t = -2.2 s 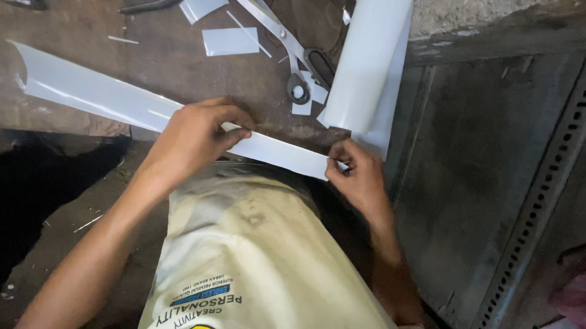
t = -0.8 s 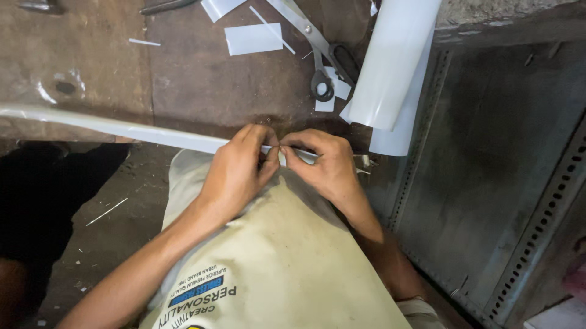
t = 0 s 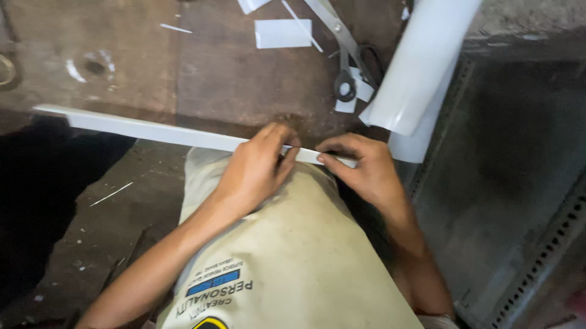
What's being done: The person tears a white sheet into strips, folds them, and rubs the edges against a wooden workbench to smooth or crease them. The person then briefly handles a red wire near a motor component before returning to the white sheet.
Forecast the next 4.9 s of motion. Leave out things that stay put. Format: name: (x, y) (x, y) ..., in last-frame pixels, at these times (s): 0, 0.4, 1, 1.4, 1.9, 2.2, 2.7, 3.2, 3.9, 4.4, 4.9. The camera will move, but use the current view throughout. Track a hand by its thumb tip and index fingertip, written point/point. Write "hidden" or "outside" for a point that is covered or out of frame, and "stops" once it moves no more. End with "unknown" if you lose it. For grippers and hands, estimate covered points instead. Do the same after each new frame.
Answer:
long white plastic strip: (197, 138) (213, 140) (223, 147) (210, 145) (181, 98) (217, 97) (231, 106) (254, 104) hidden (268, 12) (255, 47)
left hand: (295, 152)/(292, 140) (303, 166)/(300, 153) (315, 169)/(310, 155) (319, 165)/(316, 152) (356, 160)/(359, 141) (350, 146)/(351, 134) (238, 81)/(239, 61) (363, 165)/(384, 140) unknown
right hand: (321, 158)/(321, 147) (313, 166)/(315, 157) (340, 171)/(344, 160) (366, 176)/(371, 163) (375, 161)/(376, 154) (363, 149)/(365, 143) (367, 145)/(369, 139) (430, 177)/(452, 164) outside outside outside

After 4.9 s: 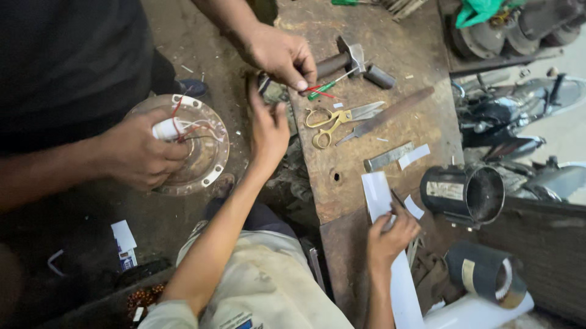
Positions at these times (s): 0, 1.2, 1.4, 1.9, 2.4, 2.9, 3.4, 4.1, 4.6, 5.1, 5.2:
long white plastic strip: (397, 265) (365, 198) stops
red wire: (318, 90) (336, 136) (310, 159) (269, 130) (257, 83) (246, 81) (239, 74) (233, 85) stops
left hand: (286, 90)/(248, 51) (350, 206)/(352, 173) (327, 209)/(335, 189) (310, 162)/(313, 154) (298, 141)/(310, 137) (282, 121)/(298, 114) (279, 118)/(295, 110) (286, 120)/(305, 112) stops
right hand: (389, 213)/(394, 203) (441, 168)/(422, 163) (401, 184)/(384, 193) (325, 164)/(324, 168) (326, 86)/(334, 68) (278, 69)/(274, 62) (270, 68)/(264, 59) (257, 77)/(248, 67) stops

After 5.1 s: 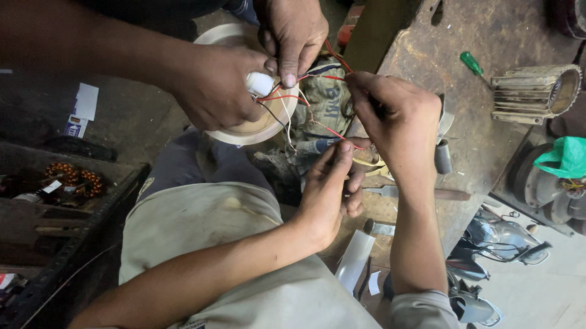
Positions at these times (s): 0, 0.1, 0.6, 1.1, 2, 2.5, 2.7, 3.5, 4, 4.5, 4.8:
long white plastic strip: (354, 261) (354, 261) (354, 261) (354, 261) (354, 261) (354, 261) (354, 261) (354, 261) (354, 261) (333, 322) (327, 327)
red wire: (353, 114) (353, 114) (353, 114) (353, 114) (408, 170) (371, 196) (371, 199) (340, 226) hidden hidden hidden
left hand: (346, 147)/(367, 149) (345, 147)/(367, 149) (346, 147)/(367, 148) (344, 145)/(366, 147) (452, 226)/(448, 220) (429, 274)/(424, 266) (422, 281)/(422, 268) (333, 274)/(370, 265) (262, 234)/(275, 224) (237, 290)/(247, 281) (252, 311)/(260, 293)
right hand: (355, 90)/(355, 76) (355, 90)/(355, 76) (358, 91)/(358, 77) (353, 89)/(356, 78) (464, 206)/(452, 200) (421, 253)/(430, 227) (407, 260)/(411, 232) (321, 256)/(323, 244) (284, 201)/(281, 185) outside outside

